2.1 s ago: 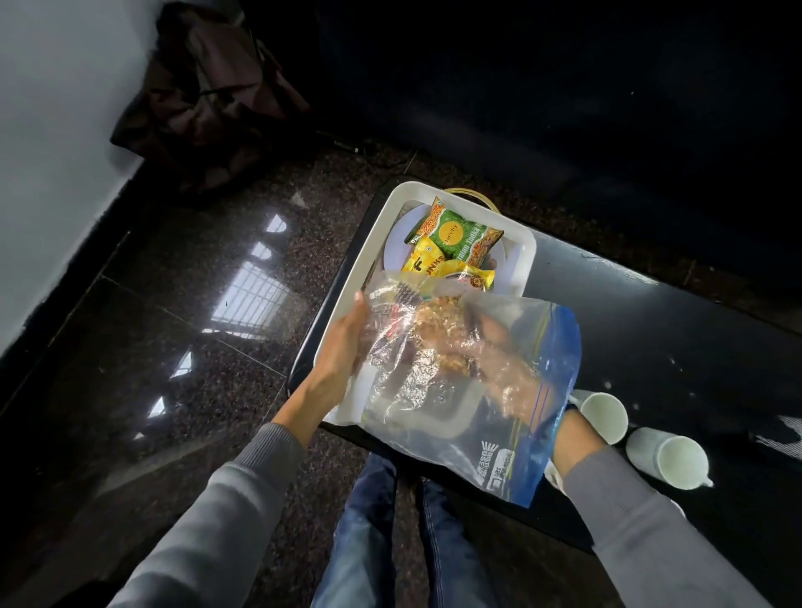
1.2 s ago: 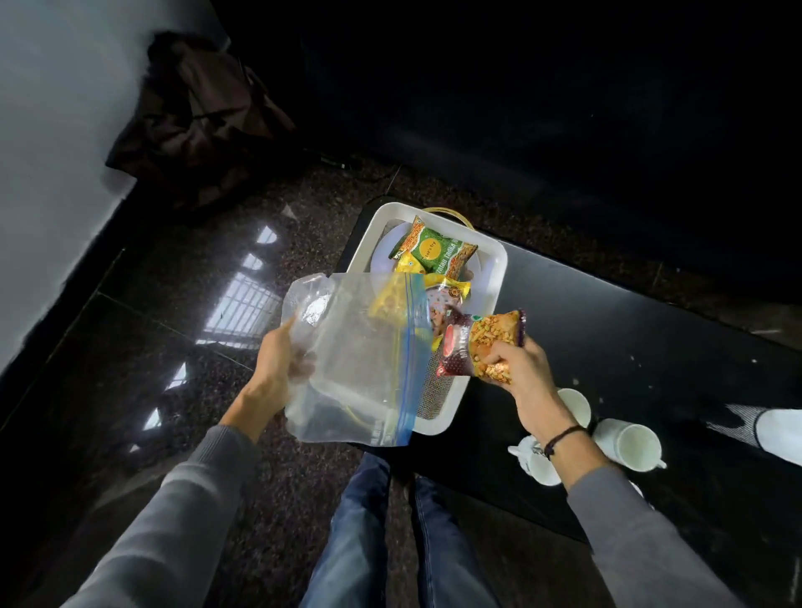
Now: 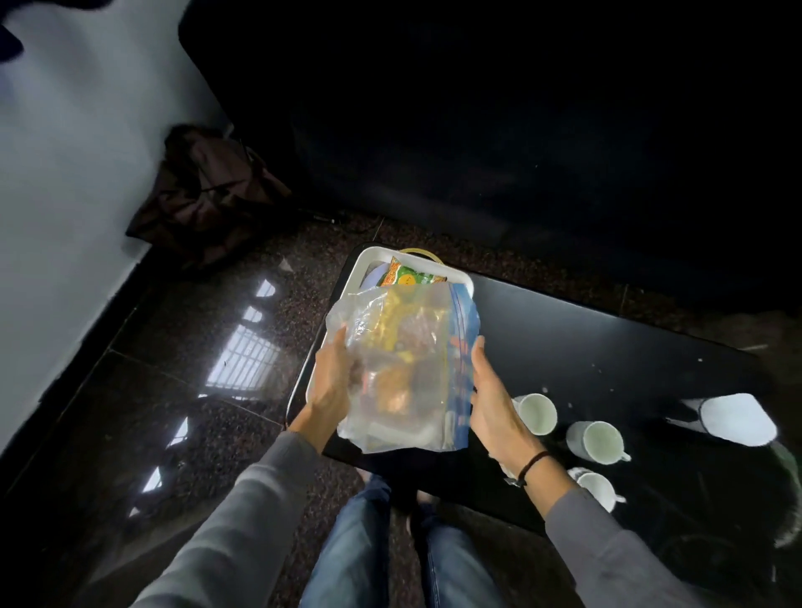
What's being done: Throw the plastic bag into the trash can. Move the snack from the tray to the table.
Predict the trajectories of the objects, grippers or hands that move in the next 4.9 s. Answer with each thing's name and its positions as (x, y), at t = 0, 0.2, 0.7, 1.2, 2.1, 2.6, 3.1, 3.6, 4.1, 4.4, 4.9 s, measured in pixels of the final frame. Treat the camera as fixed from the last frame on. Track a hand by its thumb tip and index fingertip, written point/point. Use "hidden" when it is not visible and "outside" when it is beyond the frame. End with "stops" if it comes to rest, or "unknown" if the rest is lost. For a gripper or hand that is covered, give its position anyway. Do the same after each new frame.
clear zip bag with blue seal: (403, 367) (435, 364) (511, 360) (527, 346) (679, 426) outside outside (773, 488) (763, 488) stops
left hand: (344, 328)/(363, 349) (387, 330)/(392, 343) (529, 363)/(544, 384) (581, 378)/(561, 332) (700, 406)/(719, 420) outside outside outside/(801, 494) outside outside (652, 442)/(657, 441)
right hand: (476, 339)/(449, 334) (492, 342)/(477, 327) (519, 351)/(557, 305) (561, 362)/(560, 328) (689, 490)/(778, 405) outside outside outside outside outside (665, 448)/(671, 439)

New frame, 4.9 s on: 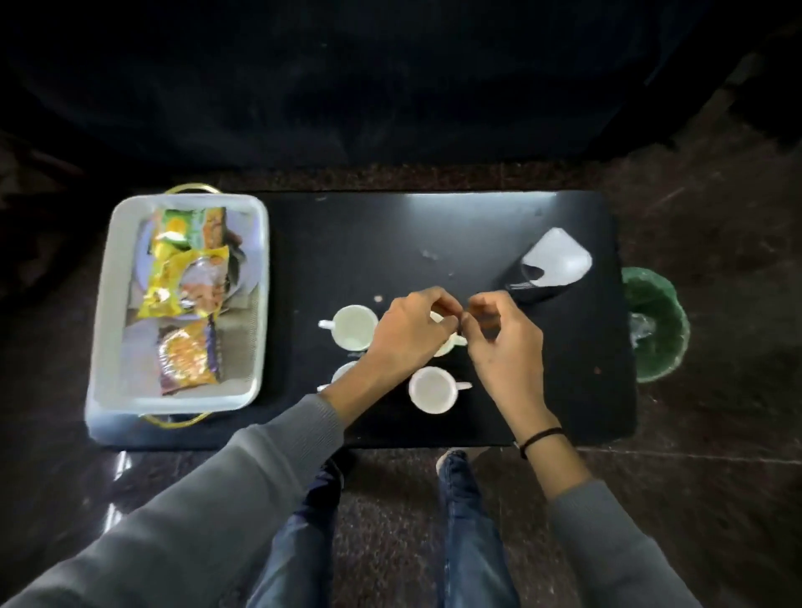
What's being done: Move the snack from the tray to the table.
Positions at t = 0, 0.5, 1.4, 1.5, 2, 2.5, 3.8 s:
maroon Mixture snack packet: (188, 355) (188, 355) (183, 349) (182, 340) (215, 295) (267, 264) (303, 235)
left hand: (449, 318)/(459, 314) (230, 314)/(239, 306) (143, 314)/(169, 324) (142, 310)/(165, 324) (192, 280)/(202, 267) (255, 254)/(261, 252) (290, 251)/(292, 219)
right hand: (467, 319)/(471, 307) (248, 307)/(244, 297) (162, 342)/(197, 333) (171, 337)/(197, 323) (214, 288)/(234, 288) (276, 257)/(289, 259) (314, 244)/(324, 230)

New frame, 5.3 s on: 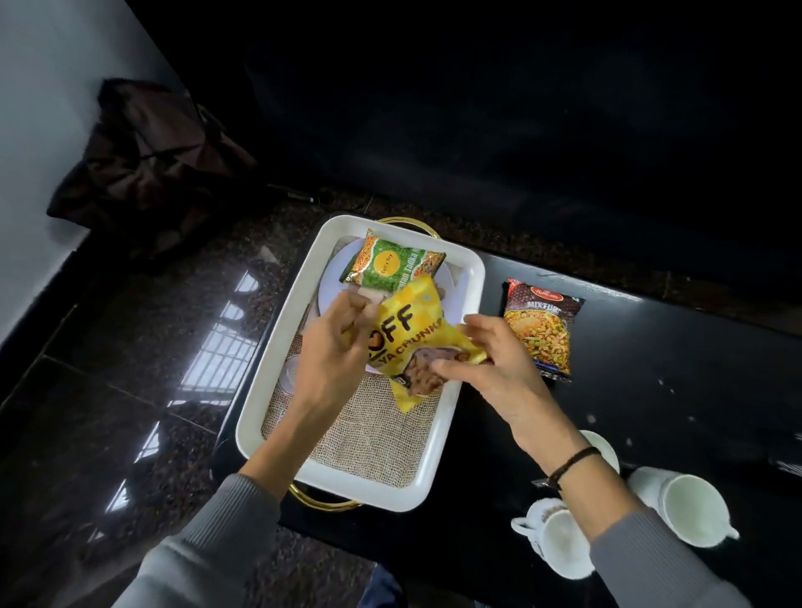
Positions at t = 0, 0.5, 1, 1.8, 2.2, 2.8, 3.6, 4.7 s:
yellow Zoff soya chunks packet: (416, 341) (477, 348) (519, 353) (565, 341) (609, 335) (622, 353) stops
left hand: (374, 306)/(373, 322) (470, 331)/(463, 312) (510, 347)/(498, 340) (508, 318)/(524, 336) (593, 339)/(579, 332) (602, 369)/(571, 359) (578, 349)/(571, 308) (410, 310)/(389, 271)
right hand: (431, 365)/(455, 325) (480, 332)/(476, 325) (540, 327)/(531, 332) (580, 336)/(575, 327) (619, 336)/(615, 325) (646, 351)/(659, 342) (589, 368)/(605, 319) (435, 311)/(439, 287)

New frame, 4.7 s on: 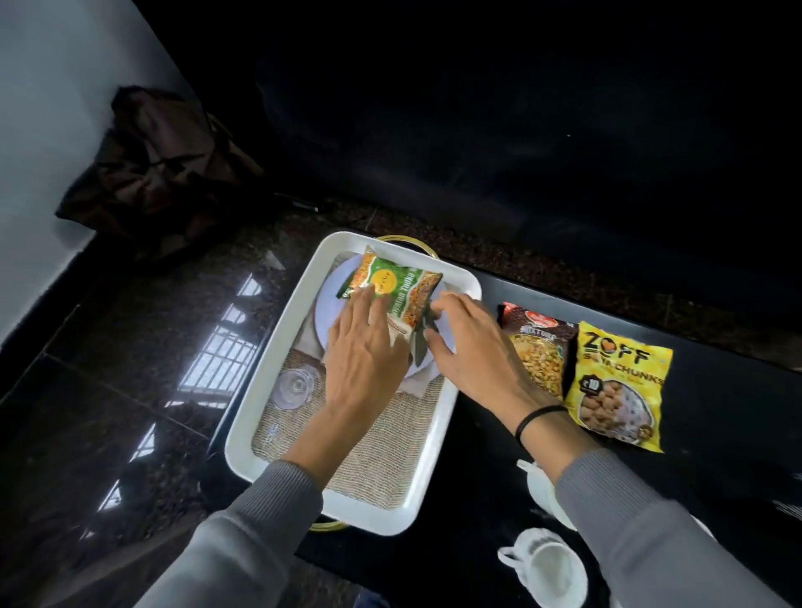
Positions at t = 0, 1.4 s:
green snack packet: (391, 287) (529, 325)
left hand: (403, 331)/(385, 291) (521, 348)/(511, 330)
right hand: (429, 333)/(434, 308) (529, 349)/(538, 332)

